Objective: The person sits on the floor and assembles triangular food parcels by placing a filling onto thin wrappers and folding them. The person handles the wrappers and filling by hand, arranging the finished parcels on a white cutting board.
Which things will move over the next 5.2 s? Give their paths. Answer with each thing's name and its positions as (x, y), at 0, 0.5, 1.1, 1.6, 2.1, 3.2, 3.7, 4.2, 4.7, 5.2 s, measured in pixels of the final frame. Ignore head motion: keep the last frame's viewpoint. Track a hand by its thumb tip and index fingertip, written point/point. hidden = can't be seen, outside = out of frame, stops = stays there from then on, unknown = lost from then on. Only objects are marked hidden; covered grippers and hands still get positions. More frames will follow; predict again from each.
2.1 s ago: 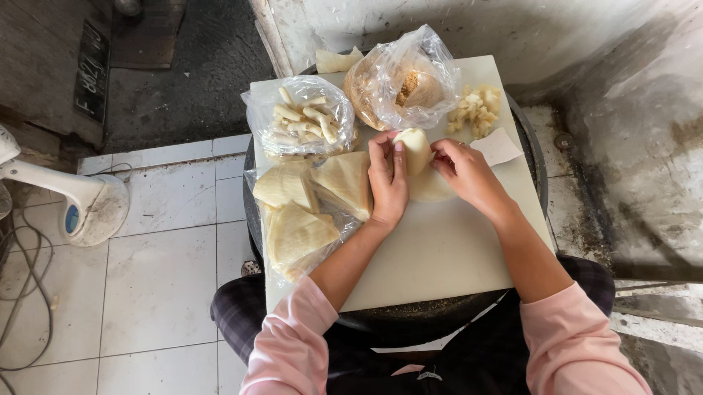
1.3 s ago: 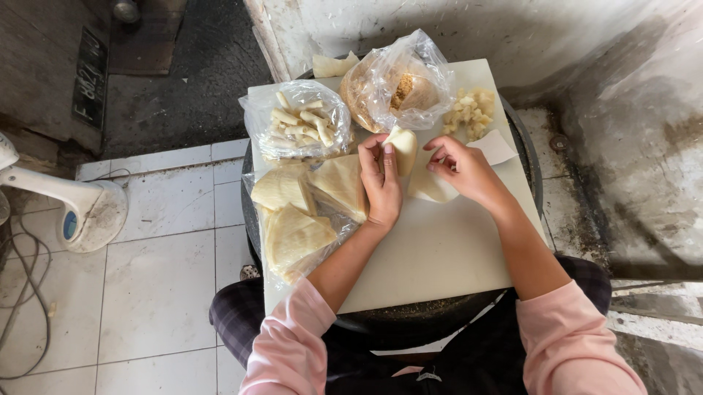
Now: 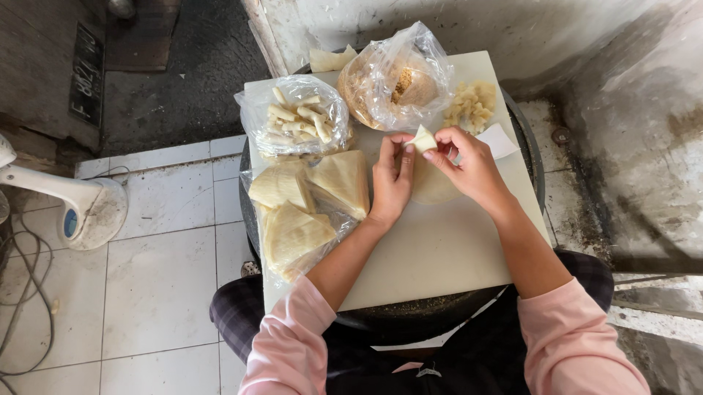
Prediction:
bunch of thin triangular wrappers: (422, 154) (422, 152) (425, 152) (425, 155) (426, 157) (413, 154) (401, 150) (403, 148) (407, 149) (426, 156)
thin triangular wrapper: hidden hidden hidden hidden hidden (424, 151) (434, 192) stops
left hand: (411, 148)/(410, 140) (410, 147)/(410, 142) (415, 146)/(415, 146) (418, 149)/(419, 149) (417, 150)/(418, 151) (397, 141)/(401, 145) (385, 141)/(390, 143) (388, 142)/(393, 143) (392, 142)/(397, 143) (416, 149)/(416, 150)
right hand: (426, 154)/(436, 142) (431, 145)/(436, 141) (433, 145)/(439, 140) (434, 145)/(438, 140) (433, 144)/(438, 137) (442, 140)/(445, 135) (432, 174)/(435, 160) (435, 176)/(436, 158) (437, 181)/(436, 161) (434, 163)/(437, 150)

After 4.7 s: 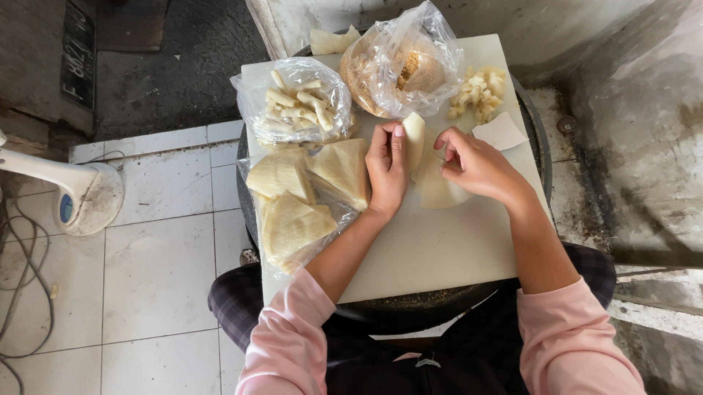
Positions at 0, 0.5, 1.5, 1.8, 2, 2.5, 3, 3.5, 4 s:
bunch of thin triangular wrappers: (414, 137) (434, 145) (429, 147) (424, 145) (410, 137) (406, 137) (408, 136) (425, 144) (426, 143)
thin triangular wrapper: hidden hidden hidden (450, 130) (468, 168) (451, 194) (448, 187) stops
left hand: (399, 130)/(404, 130) (424, 138)/(424, 138) (416, 135)/(422, 136) (411, 132)/(419, 134) (395, 128)/(401, 129) (391, 128)/(397, 128) (394, 129)/(400, 128) (409, 132)/(416, 132) (412, 133)/(416, 136)
right hand: (444, 172)/(443, 150) (442, 153)/(445, 138) (446, 133)/(453, 128) (467, 118)/(473, 113) (462, 156)/(462, 149) (446, 177)/(448, 161) (447, 177)/(450, 160) (439, 146)/(447, 131) (440, 137)/(448, 128)

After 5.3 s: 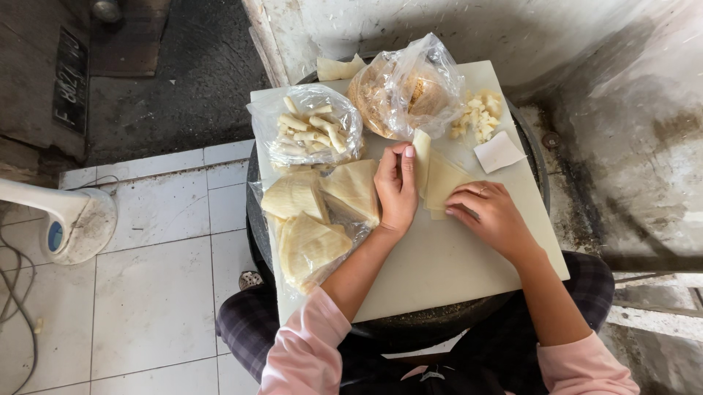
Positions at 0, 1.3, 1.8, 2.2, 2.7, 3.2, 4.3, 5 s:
bunch of thin triangular wrappers: (422, 158) (462, 206) (448, 174) (427, 160) (434, 164) (463, 204) (461, 193) (444, 171)
thin triangular wrapper: (445, 189) (449, 225) (449, 225) hidden hidden hidden hidden hidden
thin triangular wrapper: hidden hidden (485, 212) (453, 233) stops
thin triangular wrapper: hidden hidden hidden hidden hidden hidden (468, 203) (494, 231)
left hand: (409, 151)/(414, 151) (457, 182)/(464, 184) (435, 157)/(442, 154) (414, 146)/(419, 146) (425, 149)/(430, 148) (466, 188)/(472, 181) (453, 176)/(468, 164) (432, 157)/(443, 145)
right hand: (449, 213)/(451, 205) (484, 192)/(489, 182) (506, 207)/(511, 201) (459, 215)/(465, 194) (457, 208)/(466, 184) (481, 195)/(488, 185) (476, 204)/(485, 184) (504, 216)/(502, 205)

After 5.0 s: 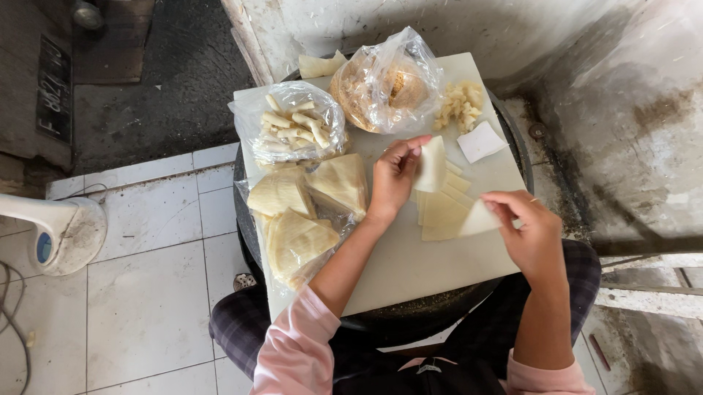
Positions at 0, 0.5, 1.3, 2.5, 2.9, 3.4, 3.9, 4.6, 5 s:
bunch of thin triangular wrappers: (431, 165) (419, 158) (418, 158) (471, 207) (446, 237) (429, 294) (437, 285) (429, 279) (452, 280)
thin triangular wrapper: (479, 219) (444, 225) (446, 230) (463, 234) (463, 234) hidden hidden hidden hidden
thin triangular wrapper: hidden hidden hidden (522, 243) (518, 244) (469, 260) (458, 241) (467, 233) (467, 233)
left hand: (417, 151)/(428, 138) (407, 145)/(414, 135) (408, 148)/(416, 139) (460, 196)/(485, 163) (429, 225)/(449, 207) (437, 254)/(429, 252) (438, 245)/(423, 239) (418, 250)/(405, 231) (433, 272)/(426, 245)
right hand: (490, 205)/(487, 194) (459, 220)/(457, 214) (467, 217)/(464, 214) (508, 219)/(507, 203) (512, 226)/(510, 206) (458, 239)/(463, 207) (454, 222)/(466, 192) (477, 220)/(488, 208) (448, 273)/(445, 241)

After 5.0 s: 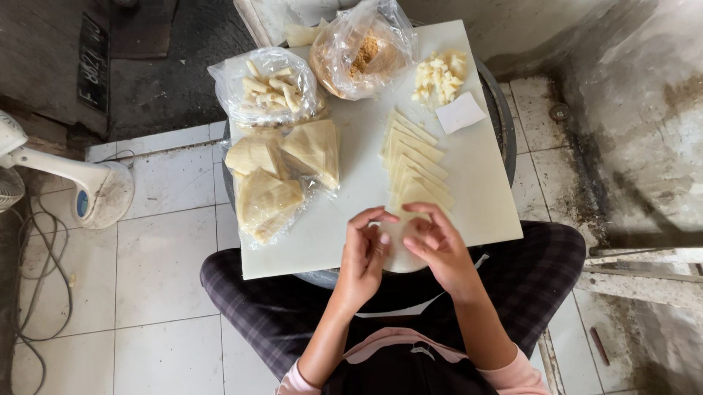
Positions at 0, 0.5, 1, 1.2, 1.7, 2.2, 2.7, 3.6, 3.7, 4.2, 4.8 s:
bunch of thin triangular wrappers: (402, 246) (398, 235) (411, 240) (418, 245) (419, 219) (430, 219) stops
left hand: (388, 238)/(381, 211) (394, 242)/(379, 214) (402, 248)/(399, 235) (411, 252)/(408, 241) (409, 213)/(397, 215) (411, 213)/(396, 208) (409, 212)/(397, 208) (410, 213)/(398, 208) (411, 213)/(399, 208) (408, 213)/(397, 209) (405, 215)/(394, 211)
right hand: (401, 240)/(404, 210) (410, 234)/(412, 217) (416, 251)/(414, 230) (432, 242)/(431, 233) (431, 211)/(433, 196) (471, 141)/(470, 124) (452, 105)/(431, 80) (452, 107)/(423, 92) (451, 103)/(421, 89) (468, 110)/(443, 97) (455, 105)/(433, 98)

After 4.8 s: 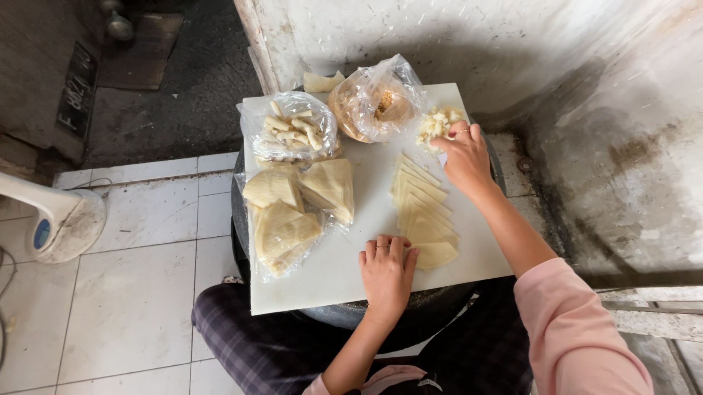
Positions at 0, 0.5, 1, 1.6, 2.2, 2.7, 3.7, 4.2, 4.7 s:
small pale yellow food chunk: (436, 145) (420, 221) (421, 224) hidden hidden hidden hidden hidden hidden
left hand: (416, 249)/(405, 245) (414, 251)/(411, 234) (414, 254)/(412, 240) (414, 251)/(411, 235) (414, 250)/(411, 234) (416, 250)/(412, 235) (409, 227)/(394, 194) stops
right hand: (454, 154)/(435, 146) (452, 231)/(423, 223) (462, 230)/(443, 218) (459, 216)/(417, 221) (456, 178)/(403, 194) (446, 163)/(396, 182) (440, 146)/(390, 160) (433, 154)/(394, 143) (466, 156)/(441, 142)

